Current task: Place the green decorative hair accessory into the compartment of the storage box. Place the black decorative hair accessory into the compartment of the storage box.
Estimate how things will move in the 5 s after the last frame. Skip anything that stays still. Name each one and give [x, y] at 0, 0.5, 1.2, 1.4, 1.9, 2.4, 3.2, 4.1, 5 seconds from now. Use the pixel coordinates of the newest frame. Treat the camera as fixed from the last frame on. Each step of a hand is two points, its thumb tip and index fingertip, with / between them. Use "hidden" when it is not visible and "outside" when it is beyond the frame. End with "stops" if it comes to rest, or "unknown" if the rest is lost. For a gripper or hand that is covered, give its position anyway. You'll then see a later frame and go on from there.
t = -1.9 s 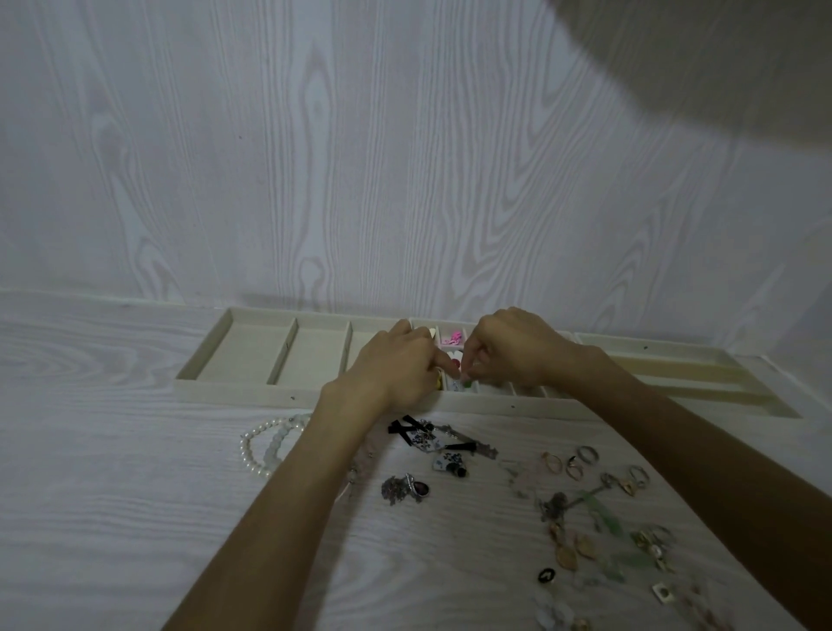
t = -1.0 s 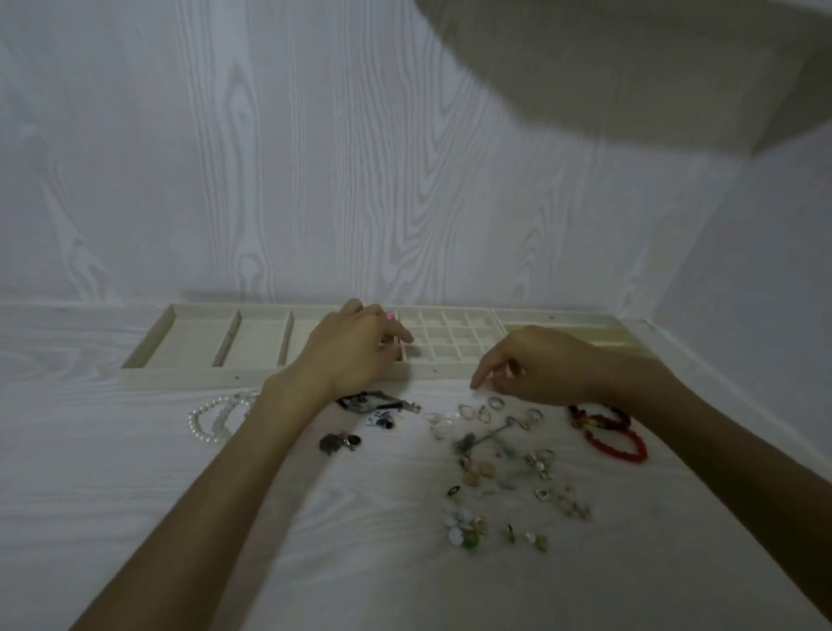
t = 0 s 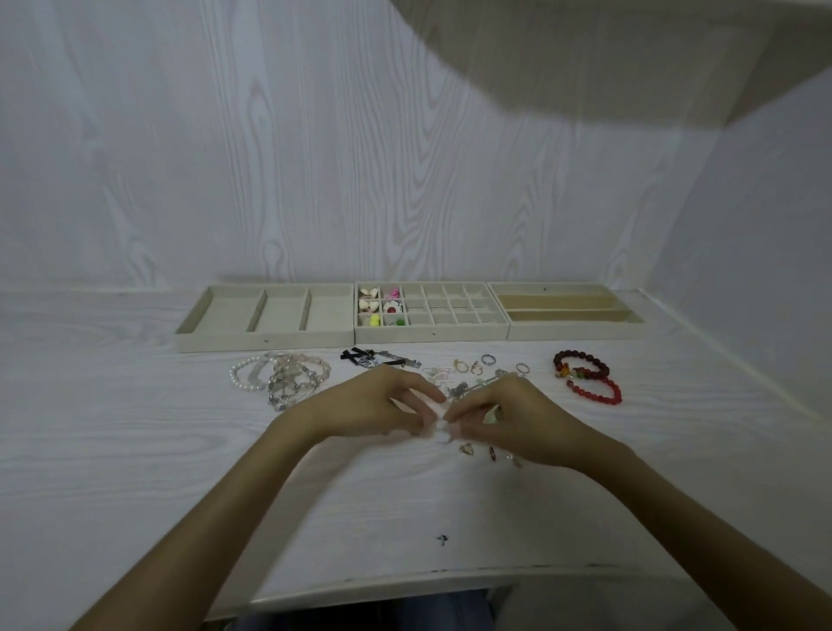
green and white flower accessory: [442, 429] [412, 367] [394, 292] [394, 302] [398, 323] stops
left hand: [429, 424]/[449, 400] [414, 373]/[420, 356] [401, 292]/[395, 294] [394, 306]/[393, 297] [387, 315]/[399, 316] [386, 307]/[399, 316] [383, 308]/[407, 309] [373, 310]/[402, 310] [397, 342]/[415, 342]
right hand: [449, 427]/[437, 419] [412, 356]/[411, 370] [397, 283]/[399, 284] [394, 292]/[397, 291] [397, 319]/[398, 316] [398, 320]/[396, 319] [437, 300]/[407, 308] [434, 302]/[398, 308] [475, 353]/[456, 359]

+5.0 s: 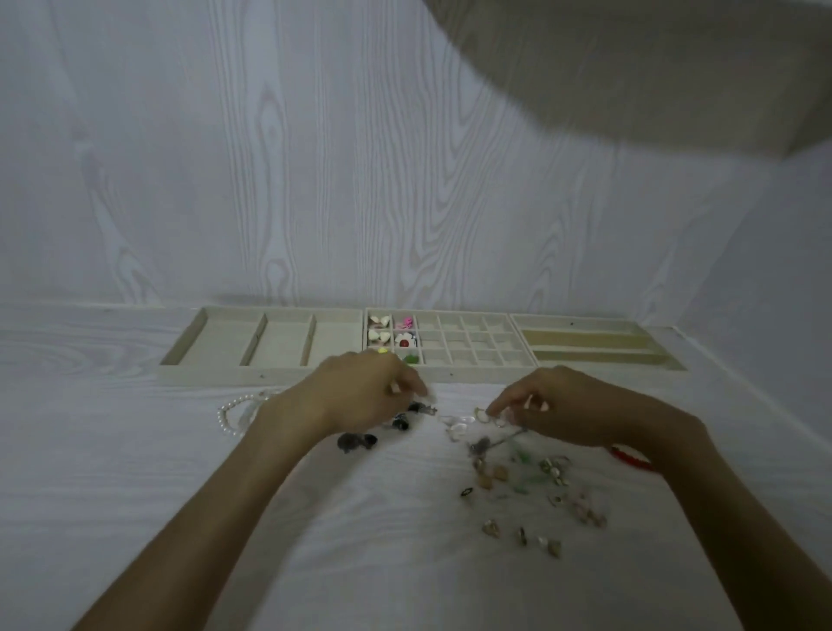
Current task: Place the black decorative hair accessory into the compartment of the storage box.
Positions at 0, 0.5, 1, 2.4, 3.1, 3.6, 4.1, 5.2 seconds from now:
black oval gold-trimmed accessory: [523, 536] [523, 536] hidden [442, 348] [428, 312] [422, 327] stops
black oval gold-trimmed accessory: [467, 492] [467, 492] [467, 492] [467, 492] hidden hidden hidden [488, 478]
left hand: [413, 390]/[433, 389] [473, 496]/[491, 488] [451, 492]/[450, 478] [433, 345]/[444, 334] [367, 322]/[367, 321] [372, 331]/[369, 309] [368, 330]/[362, 311] [484, 462]/[487, 468]
right hand: [503, 406]/[479, 411] [533, 525]/[513, 496] [480, 494]/[467, 479] [444, 347]/[442, 344] [430, 310]/[428, 310] [423, 320]/[420, 322] [426, 312]/[427, 314] [481, 467]/[479, 459]

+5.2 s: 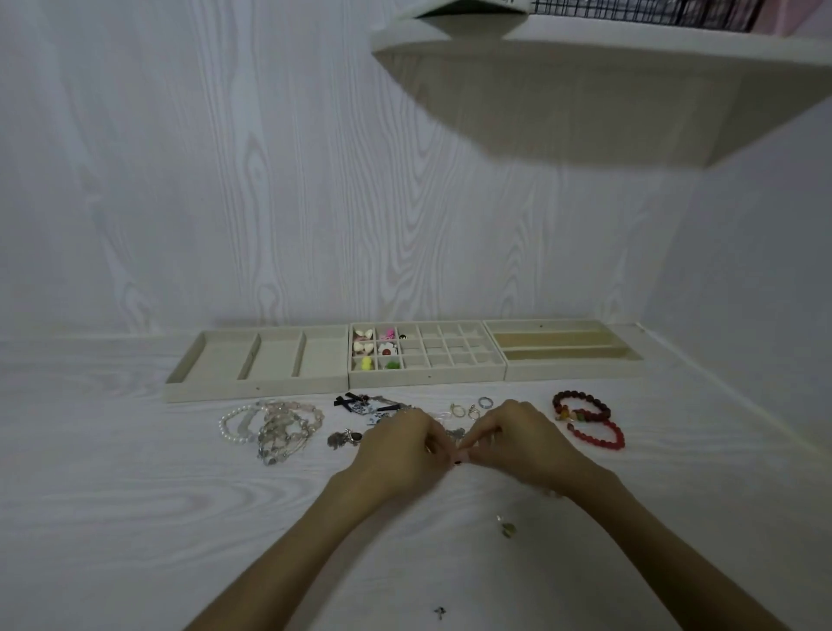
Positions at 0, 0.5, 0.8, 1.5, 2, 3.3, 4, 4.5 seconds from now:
black oval gold-trimmed accessory: [459, 461] [412, 319] [416, 328] [411, 337] stops
black square gold-backed accessory: [471, 448] [471, 448] [471, 448] [471, 448] [471, 448] [471, 448] [471, 448] [470, 419]
left hand: [457, 449]/[461, 455] [387, 316]/[392, 312] [336, 336]/[339, 338] [341, 340]/[347, 331] [395, 313]/[413, 319] [387, 313]/[401, 318] [431, 448]/[446, 430] [441, 432]/[455, 428]
right hand: [454, 454]/[453, 447] [415, 315]/[414, 315] [418, 318]/[417, 323] [408, 330]/[408, 331] [435, 311]/[411, 326] [438, 323]/[423, 326] [489, 438]/[475, 431] [471, 416]/[464, 420]

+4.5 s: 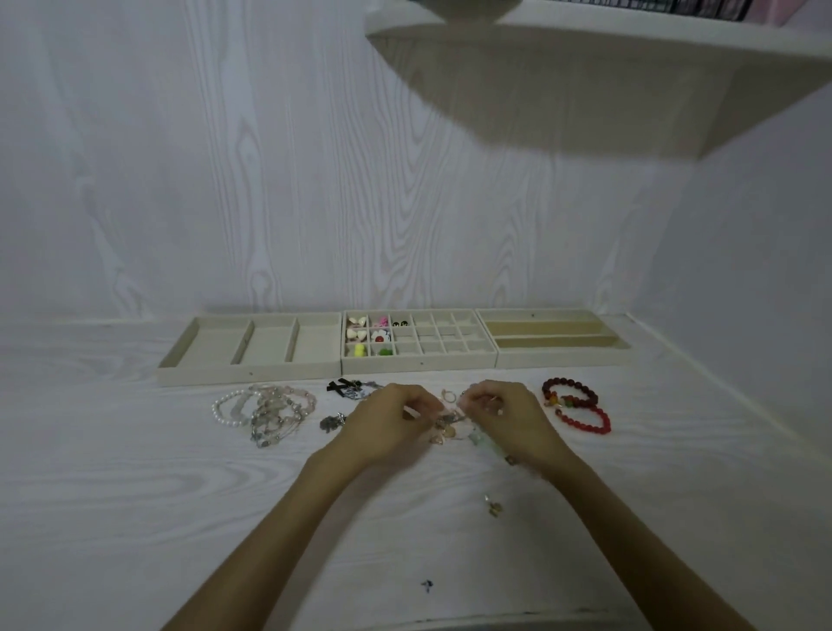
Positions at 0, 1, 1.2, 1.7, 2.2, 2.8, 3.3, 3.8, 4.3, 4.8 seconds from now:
black square gold-backed accessory: [460, 403] [399, 332] [399, 310] [400, 338] stops
black square gold-backed accessory: [450, 432] [450, 432] [450, 432] [450, 432] [450, 432] [450, 432] [462, 416] [441, 406] [441, 379] [441, 388]
left hand: [431, 416]/[445, 411] [396, 325]/[399, 336] [350, 320]/[356, 317] [335, 340]/[337, 353] [336, 340]/[337, 344] [396, 382]/[408, 375] [462, 421]/[465, 411] [439, 404]/[445, 395] [431, 376]/[437, 373] [436, 382]/[443, 379]
right hand: [461, 400]/[455, 404] [397, 329]/[398, 330] [400, 305]/[400, 307] [403, 329]/[399, 335] [399, 329]/[399, 328] [454, 411]/[446, 404] [464, 408]/[458, 405] [450, 409]/[437, 398] [447, 384]/[440, 383] [442, 394]/[440, 374]

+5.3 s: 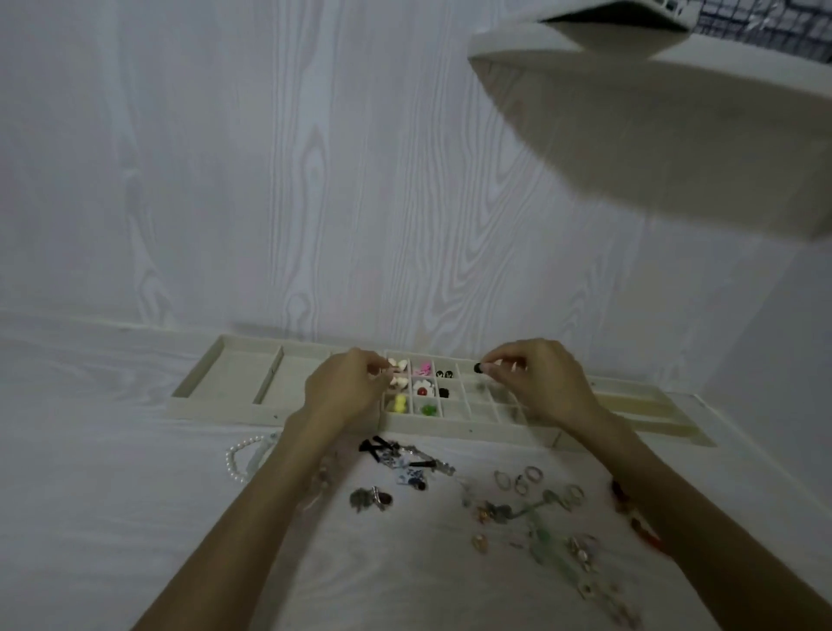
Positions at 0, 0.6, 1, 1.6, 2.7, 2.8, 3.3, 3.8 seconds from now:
black square gold-backed accessory: [478, 368] [455, 391] stops
left hand: [390, 366]/[387, 360] [378, 385]/[376, 369] [379, 385]/[376, 370] [377, 386]/[375, 370] [433, 370]/[450, 388] [434, 374]/[450, 391] [432, 382]/[450, 390] [421, 368]/[454, 367]
right hand: [482, 362]/[477, 363] [454, 382]/[452, 385] [453, 381]/[450, 385] [454, 387]/[451, 386] [478, 371]/[450, 392] [476, 374]/[448, 394] [475, 378]/[449, 394] [492, 396]/[471, 398]

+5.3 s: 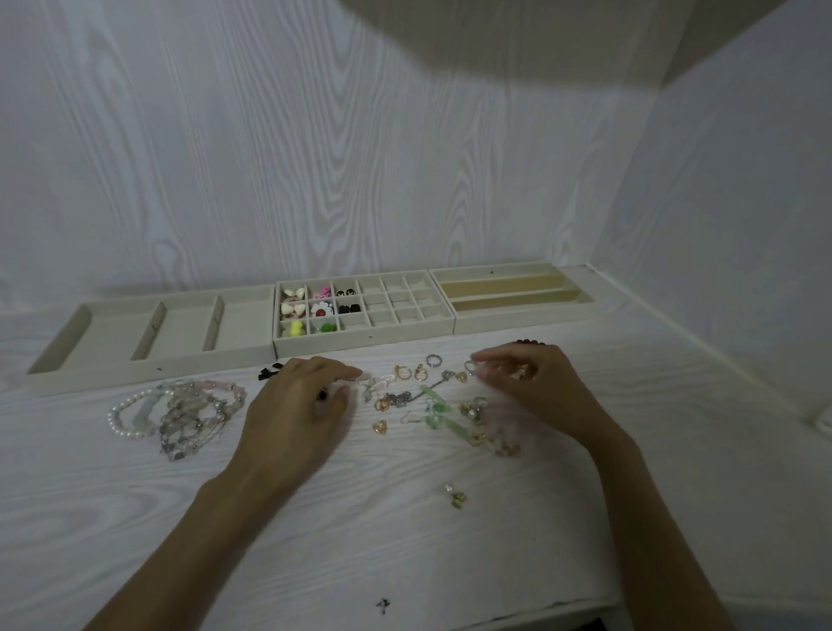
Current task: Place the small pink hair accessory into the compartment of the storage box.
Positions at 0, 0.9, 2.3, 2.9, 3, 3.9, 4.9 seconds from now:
small pinkish-gold accessory: [421, 373] [418, 368] [344, 297] [347, 322] [348, 324] [345, 326] [331, 322]
left hand: [346, 381]/[359, 369] [422, 355]/[423, 352] [330, 253]/[357, 285] [293, 265]/[305, 273] [297, 267]/[307, 276] [310, 280]/[317, 282] [329, 324]/[339, 321]
right hand: [479, 371]/[472, 357] [478, 365]/[464, 360] [352, 303]/[351, 298] [349, 323]/[362, 322] [347, 326]/[363, 323] [345, 331]/[364, 320] [413, 338]/[408, 338]

